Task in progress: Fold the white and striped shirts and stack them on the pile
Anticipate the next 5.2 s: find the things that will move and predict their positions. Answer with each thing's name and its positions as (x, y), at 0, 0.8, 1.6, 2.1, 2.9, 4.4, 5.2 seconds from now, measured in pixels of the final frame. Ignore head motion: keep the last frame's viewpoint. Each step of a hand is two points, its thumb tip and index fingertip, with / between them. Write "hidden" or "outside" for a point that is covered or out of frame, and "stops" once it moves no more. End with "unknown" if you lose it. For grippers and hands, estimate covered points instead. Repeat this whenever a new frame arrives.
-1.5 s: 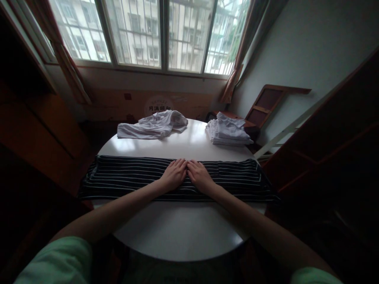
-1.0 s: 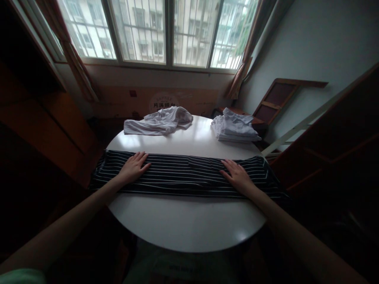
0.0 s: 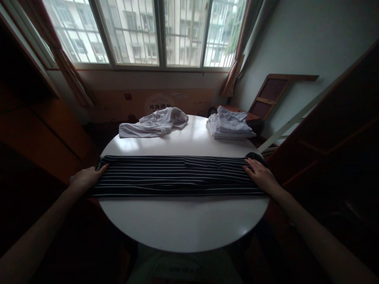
black shirt with white stripes: (182, 176) (202, 176) (202, 175) (208, 176) (213, 176) (184, 169) (183, 167)
left hand: (107, 166)/(96, 174) (196, 167)/(189, 171) (200, 193)/(200, 173) (205, 190)/(207, 178) (204, 192)/(209, 179) (165, 174)/(167, 176) (168, 155)/(169, 161)
right hand: (244, 167)/(243, 160) (245, 167)/(244, 161) (245, 167)/(244, 161) (250, 166)/(255, 158) (267, 154)/(265, 154) (203, 152)/(206, 163) (197, 153)/(196, 157)

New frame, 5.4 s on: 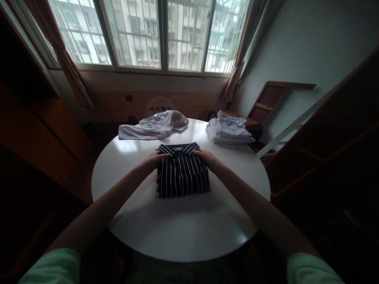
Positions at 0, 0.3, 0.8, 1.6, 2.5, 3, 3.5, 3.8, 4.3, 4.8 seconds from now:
left hand: (171, 155)/(170, 154) (170, 155)/(163, 143) (162, 152)/(162, 153) (160, 154)/(156, 155) (155, 147)/(154, 149) (163, 151)/(157, 143) (162, 155)/(162, 145) (160, 149)/(161, 144) (165, 152)/(158, 142) (165, 162)/(162, 153)
right hand: (192, 152)/(192, 155) (191, 154)/(190, 150) (193, 157)/(192, 154) (193, 157)/(194, 154) (193, 157)/(194, 154) (199, 150)/(201, 147) (192, 150)/(193, 150) (193, 141)/(192, 144) (190, 146)/(192, 142) (194, 148)/(197, 147)

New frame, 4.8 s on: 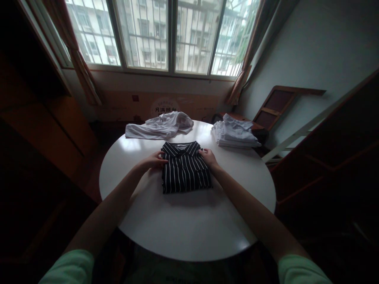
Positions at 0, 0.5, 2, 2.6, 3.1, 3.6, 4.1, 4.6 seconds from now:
left hand: (170, 162)/(167, 153) (171, 153)/(169, 152) (171, 158)/(169, 162) (170, 157)/(170, 159) unknown
right hand: (199, 150)/(202, 149) (205, 156)/(209, 152) (206, 163)/(209, 166) (205, 163)/(209, 166) (205, 163)/(209, 167) (206, 162)/(210, 167) (207, 161)/(211, 165) (209, 172)/(207, 172)

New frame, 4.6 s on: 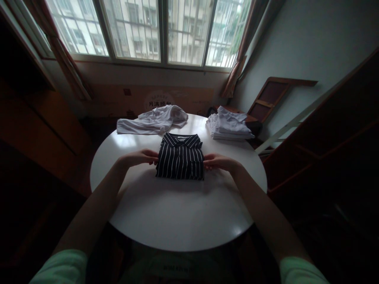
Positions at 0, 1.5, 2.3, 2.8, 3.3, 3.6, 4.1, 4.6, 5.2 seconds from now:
left hand: (159, 162)/(160, 164) (156, 170)/(157, 171) (159, 164)/(161, 163) (156, 159)/(154, 159) (155, 165)/(158, 165) (154, 174)/(157, 172) (158, 168)/(160, 166) (158, 161)/(154, 165) (164, 152)/(160, 153)
right hand: (203, 164)/(201, 165) (205, 172)/(202, 172) (201, 169)/(200, 168) (201, 167)/(201, 167) (203, 171)/(198, 169) (203, 176)/(199, 174) (203, 174)/(200, 173) (203, 172)/(201, 173) (198, 154)/(201, 154)

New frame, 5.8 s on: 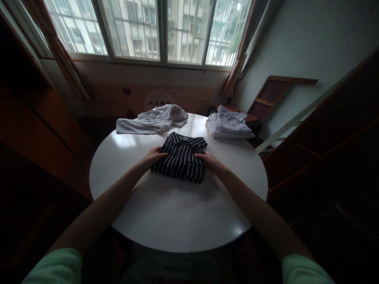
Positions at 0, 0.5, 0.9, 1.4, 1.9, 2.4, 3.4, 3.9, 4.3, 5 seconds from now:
black shirt with white stripes: (181, 159) (183, 171) (183, 178) (183, 177) (183, 176) (183, 176) (184, 175) (183, 176) (183, 175) (183, 171)
left hand: (169, 155)/(169, 152) (171, 154)/(172, 151) (170, 154)/(170, 156) (171, 149)/(169, 149) (166, 147)/(164, 148) (166, 148)/(166, 145) (167, 150)/(166, 140) (166, 150)/(163, 148) (173, 152)/(175, 154) (175, 156)/(173, 139)
right hand: (193, 155)/(194, 154) (205, 147)/(207, 149) (201, 150)/(202, 150) (197, 152)/(199, 147) (198, 151)/(201, 143) (204, 149)/(206, 149) (206, 153)/(207, 148) (204, 151)/(207, 155) (197, 152)/(203, 149) (195, 150)/(192, 152)

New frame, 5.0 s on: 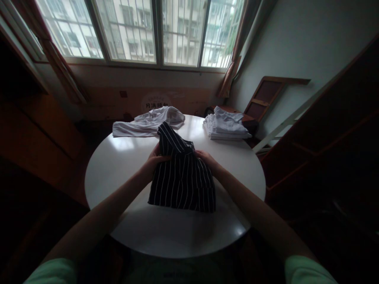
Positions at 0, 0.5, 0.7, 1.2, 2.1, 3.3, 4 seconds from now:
black shirt with white stripes: (181, 174) (173, 168) (178, 168) (189, 159) (208, 131) (236, 109) (231, 122)
left hand: (172, 158)/(170, 142) (161, 151)/(165, 149) (163, 152)/(165, 153) (179, 165)/(179, 162) (196, 132)/(196, 128) (229, 112)/(225, 105) (220, 123)/(215, 120)
right hand: (192, 152)/(190, 154) (190, 158)/(186, 160) (191, 161)/(189, 156) (200, 149)/(195, 151) (216, 126)/(214, 121) (244, 107)/(242, 107) (238, 120)/(241, 117)

